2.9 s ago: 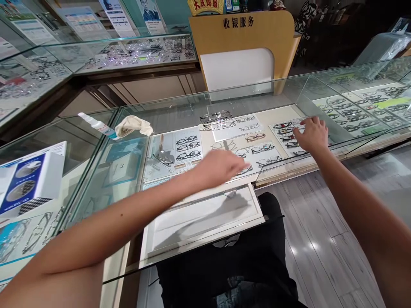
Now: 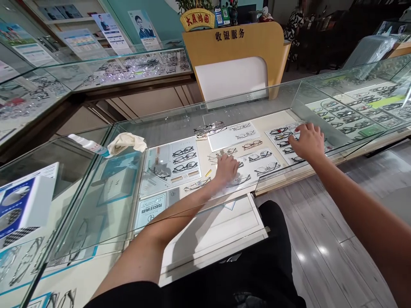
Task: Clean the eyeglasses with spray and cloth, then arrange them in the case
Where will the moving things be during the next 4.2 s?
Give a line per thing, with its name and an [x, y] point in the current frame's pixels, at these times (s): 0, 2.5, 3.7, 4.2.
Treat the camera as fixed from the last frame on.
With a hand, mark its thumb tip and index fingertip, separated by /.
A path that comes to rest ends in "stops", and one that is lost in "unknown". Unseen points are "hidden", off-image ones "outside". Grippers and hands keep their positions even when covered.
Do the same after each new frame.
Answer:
thin dark-framed eyeglasses: [209, 127] [241, 156] [229, 161] [222, 134]
left hand: [238, 162]/[236, 169] [222, 170]/[229, 169] [221, 166]/[224, 163] [218, 139]/[221, 138]

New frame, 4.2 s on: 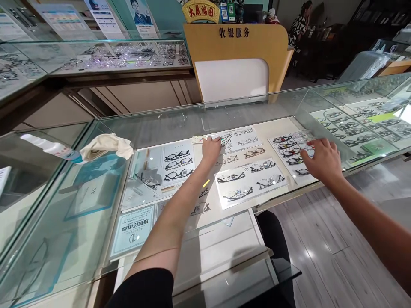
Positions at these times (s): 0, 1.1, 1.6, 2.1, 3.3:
left hand: [219, 145]/[222, 143] [219, 145]/[222, 145] [226, 147]/[223, 145] [226, 143]/[223, 143] [248, 258]/[240, 255]

